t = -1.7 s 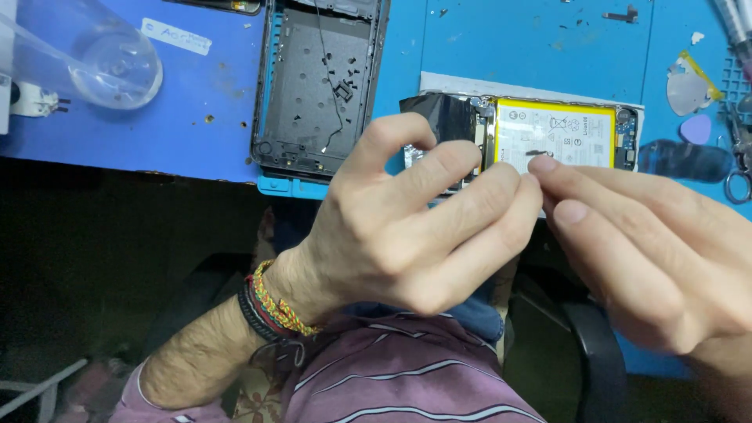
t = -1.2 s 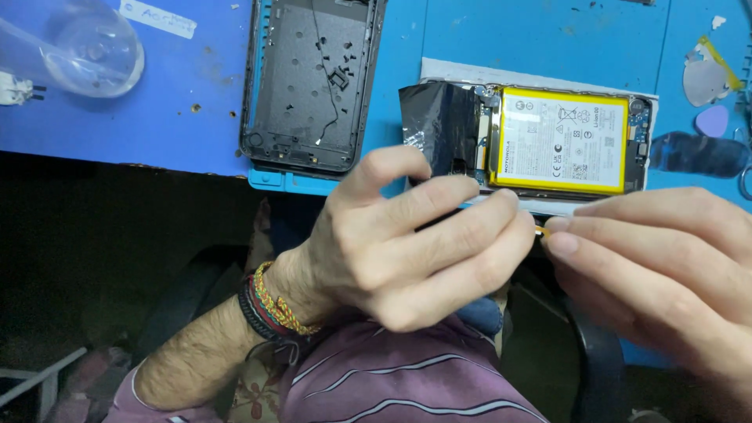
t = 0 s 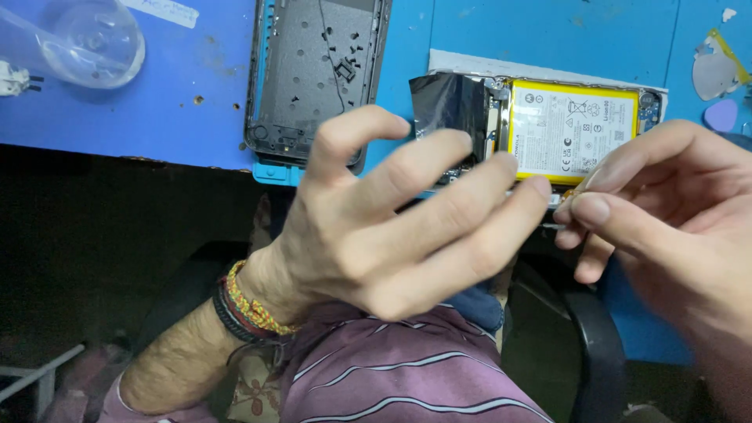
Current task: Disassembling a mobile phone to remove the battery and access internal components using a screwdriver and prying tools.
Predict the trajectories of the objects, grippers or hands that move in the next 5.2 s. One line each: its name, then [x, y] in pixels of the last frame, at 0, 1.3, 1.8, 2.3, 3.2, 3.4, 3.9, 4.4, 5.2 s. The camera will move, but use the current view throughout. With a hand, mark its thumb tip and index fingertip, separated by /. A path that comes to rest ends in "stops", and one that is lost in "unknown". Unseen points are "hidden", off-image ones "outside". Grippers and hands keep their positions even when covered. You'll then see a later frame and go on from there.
opened smartphone: [546, 132] [508, 119] [516, 121] [520, 123] [517, 117] [521, 119] [519, 117] [514, 116] [528, 121]
small orange flex cable: [564, 202] hidden hidden hidden [553, 206] [521, 189] [510, 169] [503, 165] [711, 184]
yellow-edged phone battery: [573, 133] [524, 111] [535, 114] [544, 115] [538, 118] [545, 118] [538, 116] [530, 114] [553, 124]
left hand: [520, 204]/[538, 185] [438, 161]/[442, 172] [471, 107]/[480, 96] [477, 105]/[458, 115] [464, 132]/[455, 138] [464, 129]/[454, 132] [461, 143]/[458, 129] [462, 149]/[454, 159] [475, 123]/[471, 123]

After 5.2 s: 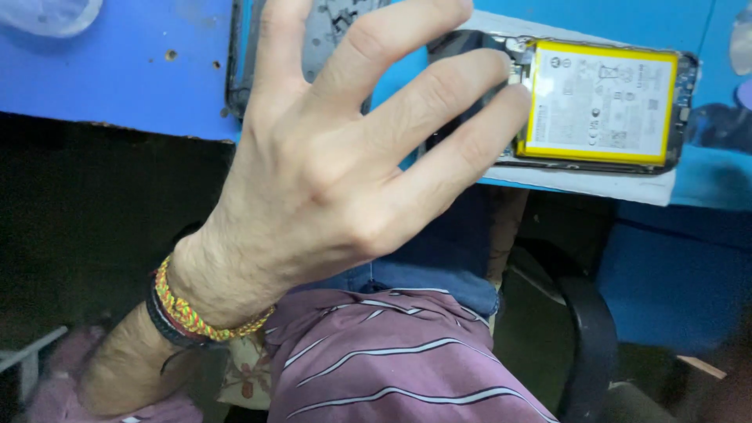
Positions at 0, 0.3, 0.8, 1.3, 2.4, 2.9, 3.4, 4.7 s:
opened smartphone: [564, 100] [620, 102] [600, 100] [574, 100] [587, 103] [592, 96] [609, 92] [559, 97]
small orange flex cable: [739, 174] outside [751, 207] hidden outside [712, 234] [714, 237] [565, 175]
yellow-edged phone battery: [599, 102] [659, 104] [591, 109] [609, 106] [630, 104] [602, 107] [594, 108] [590, 98]
left hand: [509, 99]/[505, 100] [555, 121]/[549, 103] [540, 153]/[534, 109] [525, 167]/[529, 101] [535, 145]/[519, 109] [556, 148]/[524, 110] [574, 139]/[532, 118] [474, 156]/[474, 149]
right hand: [714, 144]/[702, 152] outside [750, 215]/outside outside outside [713, 242]/[716, 245] [719, 244]/[730, 239] [618, 228]/[580, 156]

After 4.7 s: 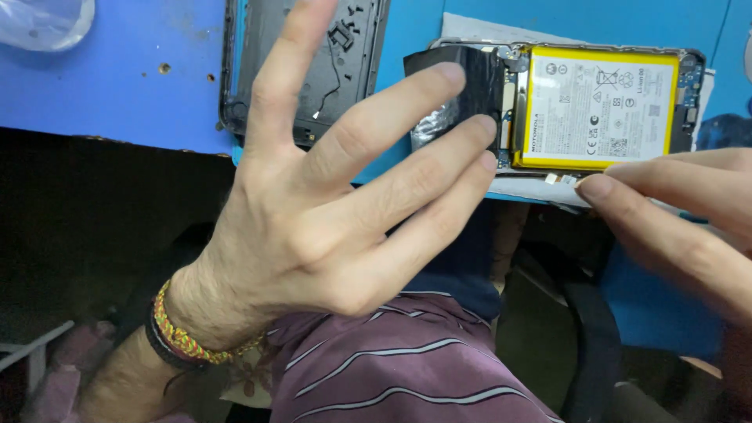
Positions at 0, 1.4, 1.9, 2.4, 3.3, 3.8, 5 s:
opened smartphone: [564, 108] [518, 103] [518, 102] [528, 102] [564, 109] [570, 119] [592, 142]
small orange flex cable: [571, 181] hidden hidden [540, 155] [542, 157] [542, 157] [601, 128]
yellow-edged phone battery: [597, 109] [550, 101] [551, 99] [562, 99] [605, 113] [609, 122] [632, 127]
left hand: [477, 168]/[477, 160] [465, 150]/[447, 164] [475, 150]/[466, 152] [495, 166]/[496, 152] [488, 177]/[491, 148] [484, 198]/outside [524, 29]/[497, 89]

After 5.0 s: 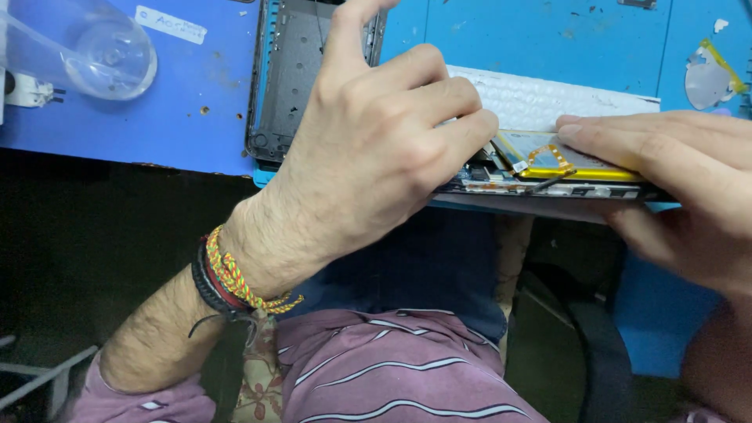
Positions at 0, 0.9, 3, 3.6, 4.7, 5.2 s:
opened smartphone: [541, 170] [537, 158] [537, 129] [539, 121] stops
yellow-edged phone battery: [570, 159] [545, 152] hidden hidden hidden hidden
left hand: [473, 86]/[456, 130] [440, 145]/[459, 123] [448, 130]/[464, 124] [472, 143]/[457, 121] stops
right hand: [586, 185]/[567, 133] [557, 175]/[570, 166] [560, 144]/[531, 115] [552, 114]/[543, 97] [553, 100]/[541, 91] [554, 110]/[545, 89]

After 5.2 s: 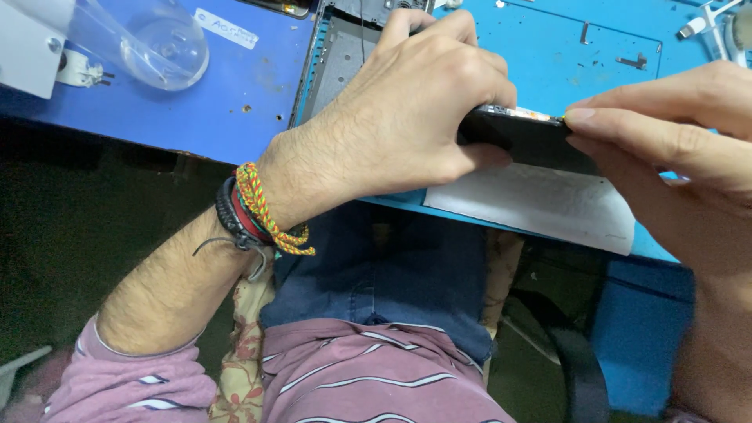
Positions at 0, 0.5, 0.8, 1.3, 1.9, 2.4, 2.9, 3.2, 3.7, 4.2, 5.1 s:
opened smartphone: [558, 139] [558, 139] [560, 140] [561, 140] [561, 140] [581, 127] [630, 85] [615, 66] [548, 73] [560, 76] [559, 82]
left hand: [498, 157]/[484, 134] [499, 160]/[483, 134] [499, 159]/[481, 136] [498, 154]/[483, 137] [497, 160]/[489, 131] [516, 158]/[538, 72] [549, 51]/outside [574, 105]/[580, 6] [481, 25]/[553, 23] [494, 34]/[559, 33] [496, 39]/[559, 35]
right hand: [575, 134]/[571, 115] [575, 130]/[570, 114] [577, 129]/[568, 115] [577, 129]/[568, 113] [581, 132]/[576, 111] [606, 109]/[616, 72] [684, 69]/[730, 25] [680, 75]/[711, 35] [620, 96]/[629, 42] [622, 105]/[629, 58] [625, 108]/[633, 59]

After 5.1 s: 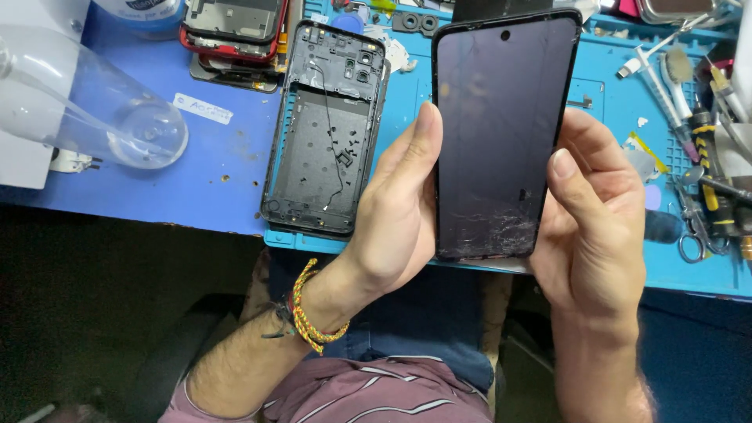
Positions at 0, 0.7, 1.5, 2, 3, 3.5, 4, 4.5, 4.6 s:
opened smartphone: [498, 141] [494, 146] [493, 146] [495, 138] [574, 157] [514, 218] [513, 206] [495, 206] [479, 206]
yellow-edged phone battery: hidden hidden hidden hidden hidden [545, 222] [538, 208] [527, 206] [517, 196]
left hand: [432, 113]/[492, 101] [426, 111]/[491, 103] [424, 110]/[487, 98] [425, 111]/[487, 97] [395, 120]/[481, 107] [380, 184]/[411, 139] [468, 215]/[486, 191] [467, 241]/[460, 214] [462, 242]/[457, 212]
right hand: [559, 161]/[562, 115] [558, 160]/[560, 114] [560, 159]/[559, 112] [557, 157]/[561, 113] [613, 194]/[667, 158] [526, 279]/[495, 255] [513, 277]/[495, 264] [500, 170]/[500, 141] [478, 162]/[483, 128]

